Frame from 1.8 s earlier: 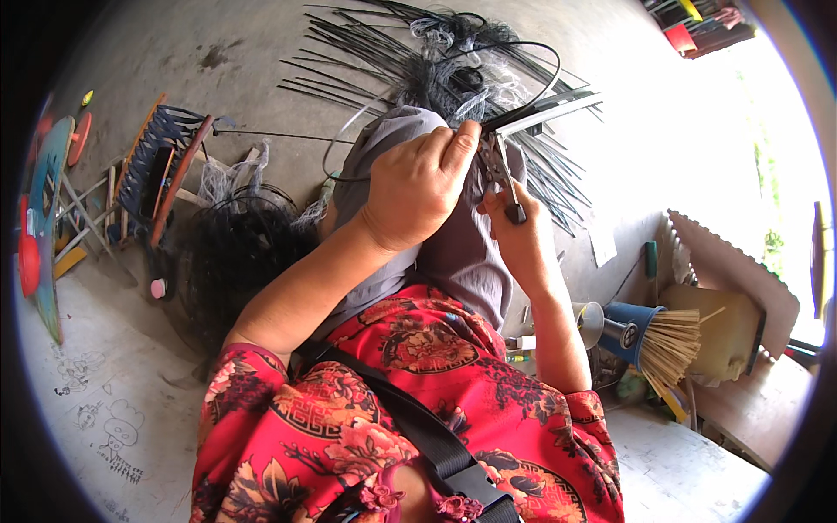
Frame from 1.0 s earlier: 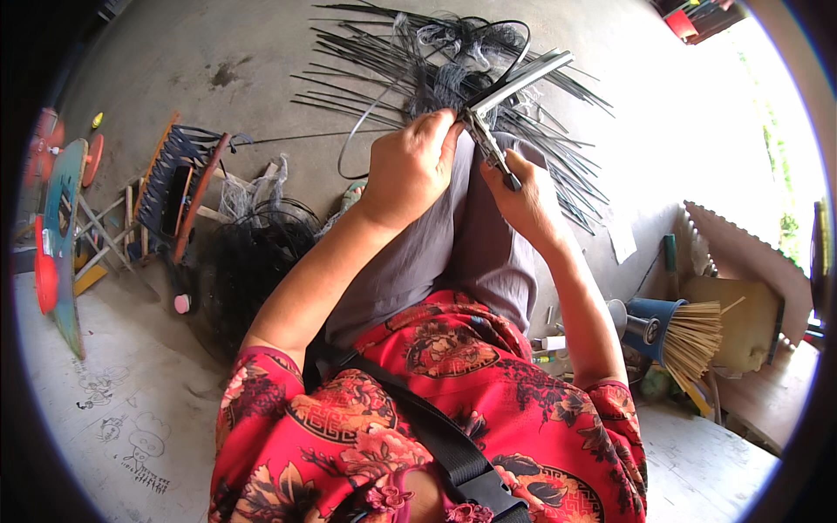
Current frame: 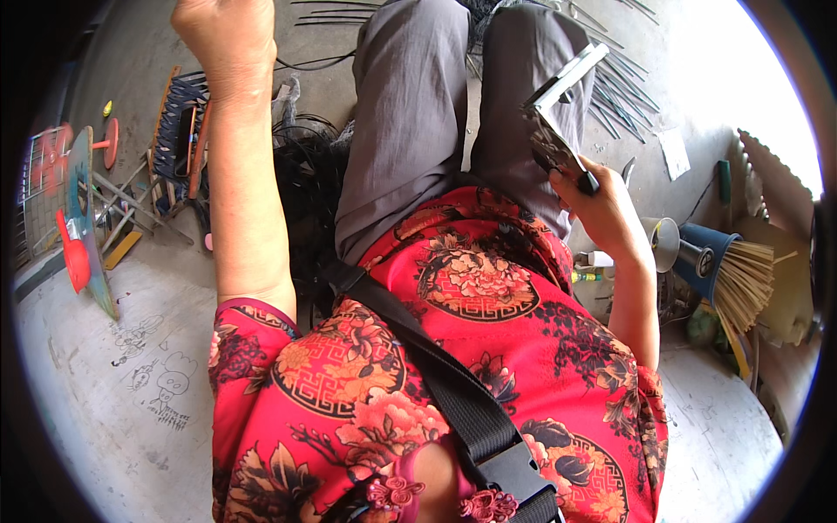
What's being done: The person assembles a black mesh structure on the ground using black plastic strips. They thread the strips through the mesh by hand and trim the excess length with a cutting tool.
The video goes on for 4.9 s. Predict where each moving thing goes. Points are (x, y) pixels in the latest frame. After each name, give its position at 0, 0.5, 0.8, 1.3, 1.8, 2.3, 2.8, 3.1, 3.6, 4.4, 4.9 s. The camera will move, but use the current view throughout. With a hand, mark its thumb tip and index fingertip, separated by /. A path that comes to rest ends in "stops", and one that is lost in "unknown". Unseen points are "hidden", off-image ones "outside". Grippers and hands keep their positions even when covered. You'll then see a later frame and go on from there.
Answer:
metal clinching pliers with long magazine: (544, 118) (455, 216) (465, 206) (465, 206) (465, 206) (465, 206) (465, 206) (465, 206) (465, 206) (465, 206) (462, 196)
black plastic strip: (307, 65) outside outside hidden hidden hidden hidden hidden hidden hidden hidden
black plastic strip: (244, 39) (244, 39) (244, 39) outside (402, 78) (504, 40) (534, 42) (542, 50) (503, 51) (452, 61) outside
black mesh netting: (487, 16) outside hidden outside (498, 22) outside (520, 19) (520, 17) (519, 14) (506, 26) outside
right hand: (540, 176)/(547, 180) (508, 251)/(506, 216) outside (587, 64)/(579, 54) (605, 139)/(605, 140) (783, 153)/(796, 156) (643, 11)/outside outside outside outside (497, 214)/(498, 203)

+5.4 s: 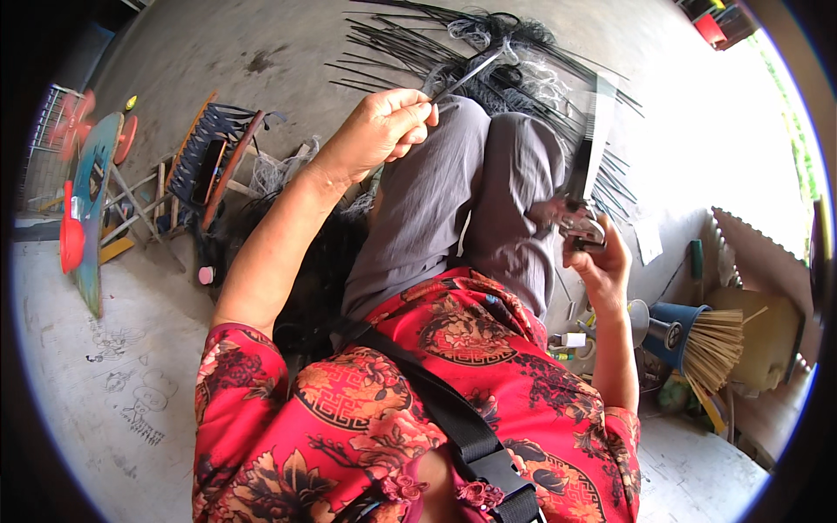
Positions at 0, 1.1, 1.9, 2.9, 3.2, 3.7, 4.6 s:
metal clinching pliers with long magazine: (578, 207) (596, 176) (515, 110) (511, 108) (510, 113) (496, 102) (510, 30)
black plastic strip: (460, 81) (521, 89) (493, 89) outside outside outside (379, 13)
black mesh netting: (497, 81) (531, 73) (493, 58) (481, 56) (478, 60) (477, 57) outside
left hand: (418, 104)/(421, 122) (474, 114)/(484, 129) (473, 103)/(475, 88) (469, 104)/(473, 97) (467, 108)/(469, 98) (455, 97)/(453, 92) (339, 12)/(364, 14)
right hand: (551, 247)/(562, 224) (552, 179)/(548, 176) (509, 160)/(518, 164) (498, 164)/(512, 148) (496, 159)/(507, 163) (485, 143)/(507, 151) (455, 42)/(452, 43)

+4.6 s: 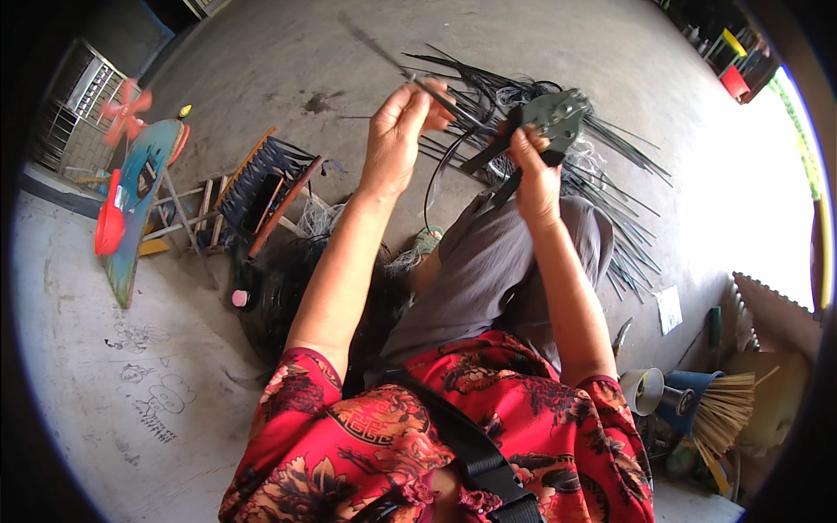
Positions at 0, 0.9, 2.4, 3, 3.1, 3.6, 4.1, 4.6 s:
metal clinching pliers with long magazine: (549, 126) (623, 179) (569, 179) (555, 176) (559, 171) (569, 194) (490, 320) (490, 320)
black plastic strip: (451, 107) (560, 222) (546, 104) (529, 132) (538, 125) (512, 96) (499, 138) (472, 132)
black plastic strip: hidden (447, 180) (447, 180) (447, 180) (447, 180) (447, 180) (447, 180) (602, 185)
black mesh netting: (517, 105) (546, 166) (532, 132) (524, 133) (529, 135) (537, 144) (590, 141) (565, 129)
left hand: (421, 101)/(439, 106) (533, 229)/(536, 245) (525, 181)/(531, 160) (523, 174)/(523, 158) (527, 176)/(526, 163) (490, 115)/(485, 109) (141, 54)/(189, 35) (187, 71)/(220, 49)
right hand: (505, 134)/(502, 134) (590, 195)/(586, 186) (555, 223)/(559, 227) (535, 210)/(545, 203) (539, 203)/(549, 202) (550, 248)/(558, 245) (610, 158)/(617, 135) (605, 205)/(605, 203)

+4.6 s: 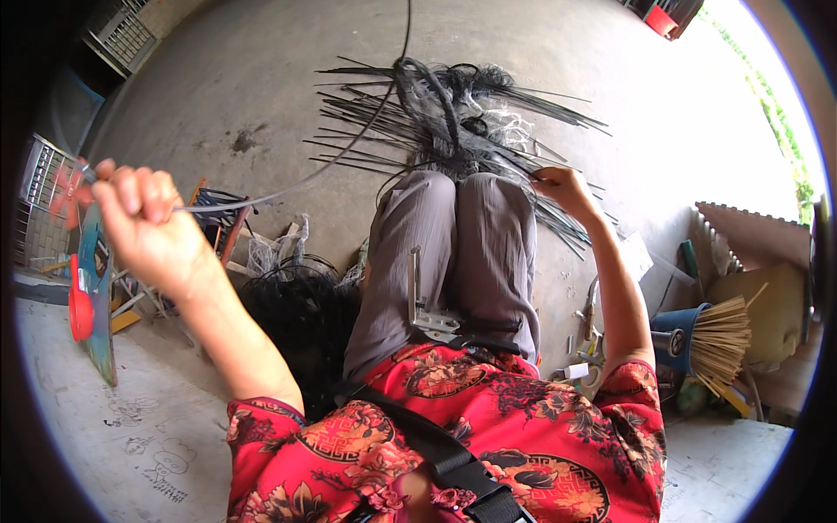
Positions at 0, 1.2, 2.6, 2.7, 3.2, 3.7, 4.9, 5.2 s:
metal clinching pliers with long magazine: (434, 322) (434, 322) (434, 322) (434, 322) (434, 322) (429, 316) (547, 334) (539, 337)
black plastic strip: (510, 160) (468, 224) (426, 302) (426, 302) (338, 301) (341, 133) (458, 177) (463, 177)
black mesh netting: (438, 120) (445, 181) (375, 273) (374, 272) (374, 281) (376, 200) (432, 199) (434, 198)
left hand: (93, 186)/(112, 159) (194, 197)/(202, 191) (357, 215)/(374, 209) (364, 209)/(383, 209) (288, 169)/(303, 196) (318, 165)/(330, 174) (343, 148)/(355, 154) (349, 154)/(364, 156)
right hand: (524, 177)/(524, 175) (599, 171)/(602, 152) (459, 186)/(426, 166) (457, 187)/(424, 168) (433, 211)/(413, 180) (455, 342)/(459, 334) (500, 331)/(491, 331) (501, 342)/(493, 328)

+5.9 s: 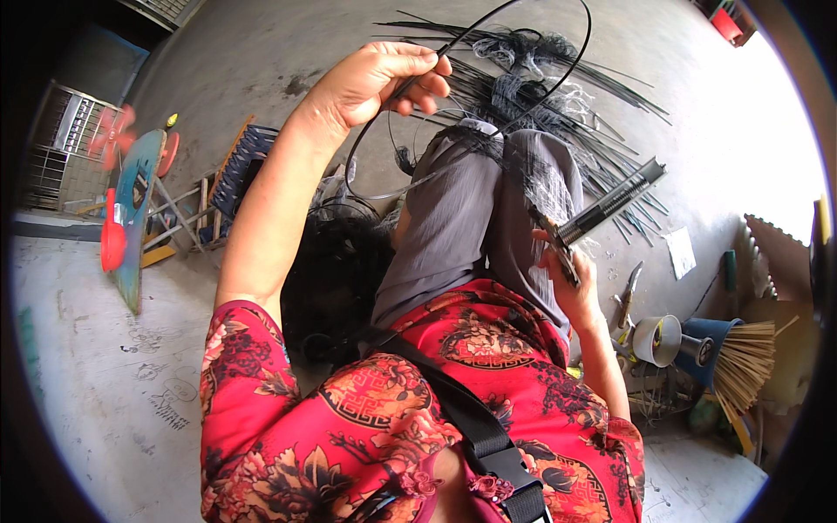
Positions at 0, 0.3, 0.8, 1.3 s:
metal clinching pliers with long magazine: (565, 238) (574, 258) (534, 120) (554, 128)
black plastic strip: (504, 128) (504, 130) (556, 65) (558, 92)
black mesh netting: (507, 128) (511, 125) (551, 118) (528, 85)
left hand: (423, 53)/(435, 69) (418, 59)/(428, 73) (490, 93)/(485, 87) (508, 123)/(511, 104)
right hand: (540, 262)/(533, 235) (543, 261)/(541, 233) (532, 179)/(535, 165) (537, 186)/(539, 170)

